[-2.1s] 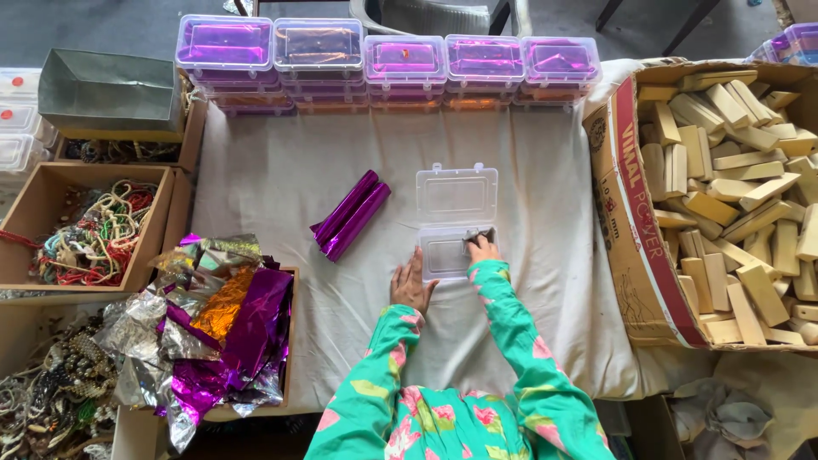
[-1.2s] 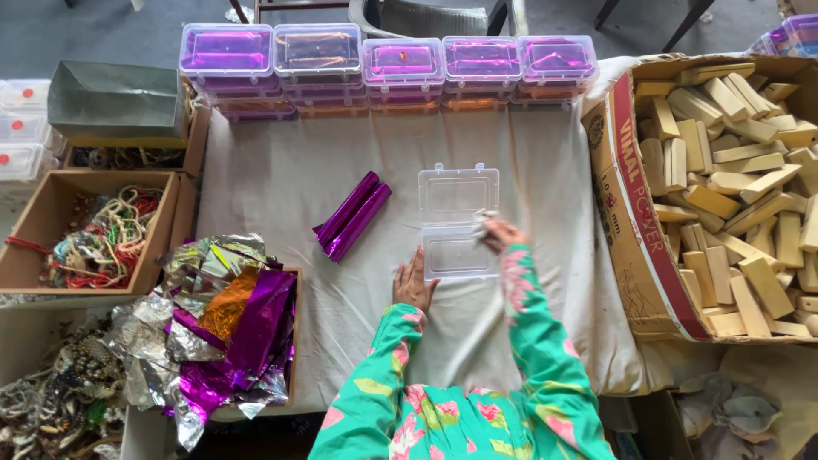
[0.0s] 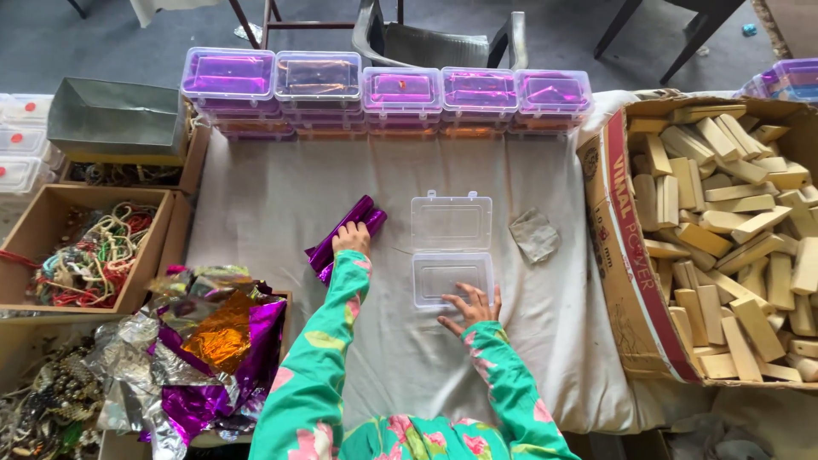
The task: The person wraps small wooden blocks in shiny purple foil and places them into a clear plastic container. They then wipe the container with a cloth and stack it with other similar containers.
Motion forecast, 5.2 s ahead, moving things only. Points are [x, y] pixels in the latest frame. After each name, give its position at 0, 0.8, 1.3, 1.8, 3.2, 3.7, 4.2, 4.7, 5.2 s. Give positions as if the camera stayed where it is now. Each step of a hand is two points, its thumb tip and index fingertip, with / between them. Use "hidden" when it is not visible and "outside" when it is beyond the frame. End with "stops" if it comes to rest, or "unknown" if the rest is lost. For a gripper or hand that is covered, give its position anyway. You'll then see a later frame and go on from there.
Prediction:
purple foil-wrapped block: [355, 243] [406, 273] [424, 293] [436, 290] [460, 277] [458, 287] [451, 296] stops
left hand: [359, 235]/[358, 228] [404, 269]/[394, 255] [427, 287]/[418, 270] [444, 295]/[418, 264] [444, 298]/[439, 278] [446, 292]/[441, 279] [445, 298]/[441, 284] [445, 294]/[424, 256] [436, 291]/[431, 288]
right hand: [438, 319]/[444, 296] [445, 302]/[451, 275] [425, 318]/[442, 286] [430, 310]/[451, 280] [506, 280]/[516, 266] [467, 298]/[487, 265] [464, 291]/[468, 286] [463, 287]/[472, 286] [463, 282]/[472, 282]

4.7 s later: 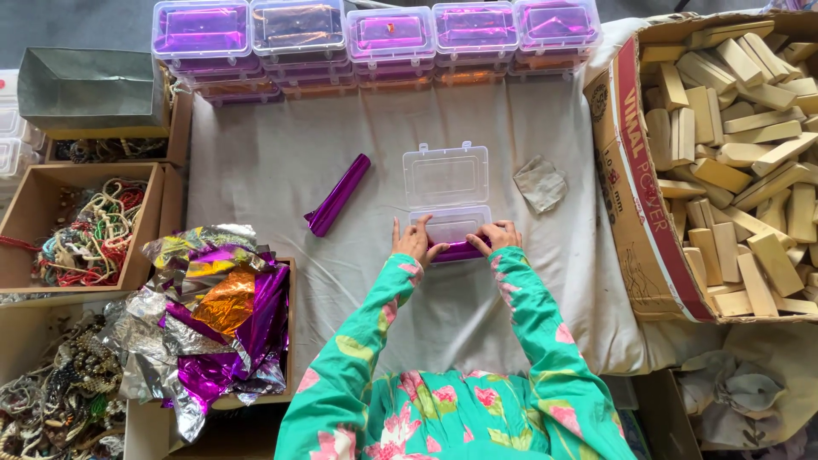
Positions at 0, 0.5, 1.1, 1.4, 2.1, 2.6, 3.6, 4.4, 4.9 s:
purple foil-wrapped block: [456, 252] [454, 251] [456, 250] [455, 248] [449, 250] [445, 255] [439, 246] stops
purple foil-wrapped block: [339, 194] [339, 194] [339, 194] [339, 194] [339, 194] [339, 194] [339, 194] [348, 190] [403, 233]
left hand: [449, 247]/[425, 210] [440, 244]/[435, 243] [438, 236]/[428, 235] [436, 249]/[429, 241] [419, 253]/[415, 245] [416, 252]/[410, 249] [356, 219]/[347, 209] [356, 202]/[340, 194] [403, 228]/[400, 223]
right hand: [467, 239]/[476, 238] [466, 234]/[475, 233] [471, 239]/[476, 231] [483, 236]/[478, 220] [483, 247]/[477, 233] [483, 248]/[476, 240] [479, 236]/[497, 211] [479, 240]/[486, 221] [448, 225]/[438, 214]

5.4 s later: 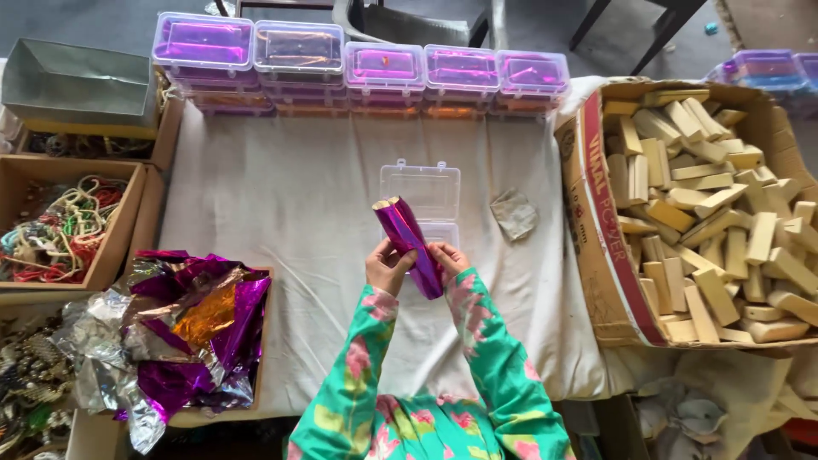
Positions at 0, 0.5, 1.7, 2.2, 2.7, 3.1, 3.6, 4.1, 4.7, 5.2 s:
purple foil-wrapped block: [409, 247] [422, 259] [416, 260] [411, 263] [410, 264] [409, 263] [414, 265] [420, 259] [425, 240] [425, 237]
left hand: [414, 251]/[408, 236] [425, 266]/[423, 243] [411, 266]/[407, 261] [412, 268]/[404, 261] [416, 272]/[406, 253] [416, 273]/[409, 264] [417, 280]/[412, 263] [401, 259]/[395, 246] [415, 245]/[413, 229] [415, 237]/[413, 228]
right hand: [435, 245]/[428, 243] [446, 256]/[433, 263] [437, 270]/[442, 249] [430, 264]/[441, 240] [425, 267]/[428, 256] [427, 263]/[429, 254] [433, 266]/[430, 256] [436, 264]/[438, 259] [430, 239]/[435, 233] [433, 232]/[439, 224]

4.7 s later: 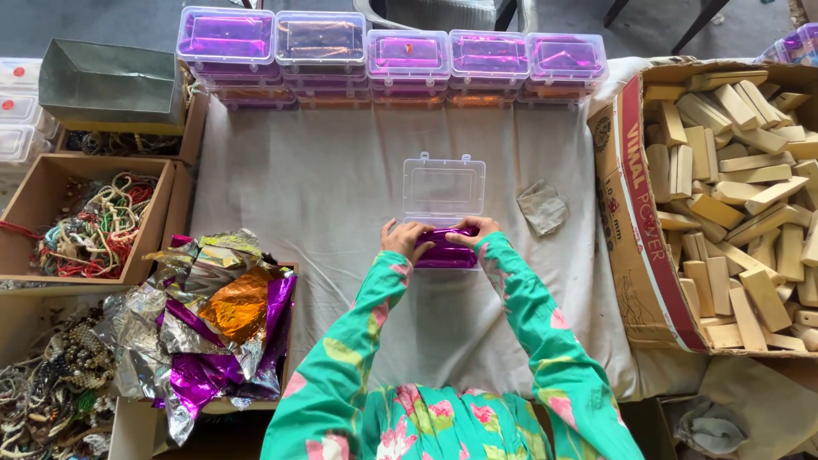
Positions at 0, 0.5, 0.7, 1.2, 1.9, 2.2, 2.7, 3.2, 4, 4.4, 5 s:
left hand: [433, 243]/[431, 226] [433, 234]/[431, 225] [429, 231]/[429, 225] [428, 229]/[428, 226] [432, 236]/[429, 224] [428, 238]/[425, 222] [414, 225]/[419, 219] [413, 231]/[407, 228] [410, 231]/[407, 225] [409, 222]/[398, 208] [398, 224]/[400, 218]
right hand: [448, 237]/[454, 231] [452, 230]/[458, 221] [455, 227]/[459, 220] [447, 242]/[447, 222] [446, 245]/[448, 222] [451, 241]/[449, 222] [465, 234]/[458, 220] [469, 232]/[460, 222] [467, 228]/[466, 215] [477, 220]/[487, 204] [480, 222]/[481, 209]

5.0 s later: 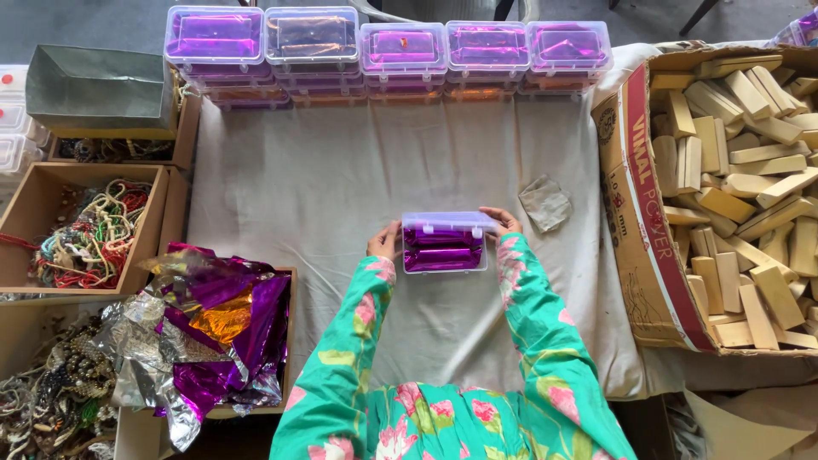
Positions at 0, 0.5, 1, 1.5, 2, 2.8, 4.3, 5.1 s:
small off-white cloth: [544, 203] [544, 203] [544, 203] [544, 203] [544, 203] [539, 199] [464, 239] [427, 264]
left hand: [399, 226]/[401, 220] [414, 243]/[403, 224] [415, 249]/[418, 234] [433, 275]/[423, 243] [429, 283]/[423, 247] [429, 276]/[424, 247] [427, 278]/[420, 247] [426, 278]/[400, 246]
right hand: [483, 222]/[484, 209] [478, 229]/[481, 217] [474, 238]/[468, 227] [457, 277]/[470, 228] [484, 244]/[498, 213] [531, 224]/[539, 203] [428, 253]/[426, 226] [418, 266]/[423, 233]

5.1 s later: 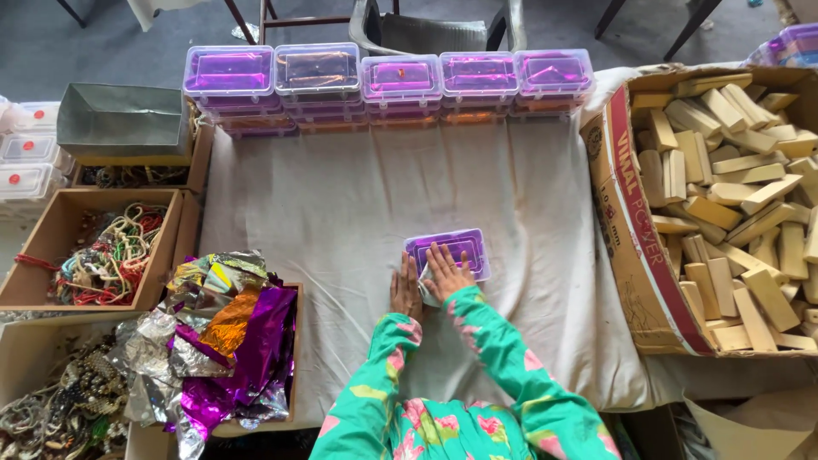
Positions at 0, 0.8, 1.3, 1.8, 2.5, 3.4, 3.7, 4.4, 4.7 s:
small off-white cloth: [435, 277] [458, 243] [457, 244] [461, 243] [432, 249] [472, 249] [455, 265] [475, 257] [453, 271]
right hand: [426, 280]/[431, 248] [433, 276]/[443, 241] [431, 288]/[450, 240] [430, 288]/[454, 240] [410, 298]/[427, 246] [454, 265]/[455, 249] [456, 274]/[438, 256] [445, 277]/[448, 248] [435, 291]/[434, 262]

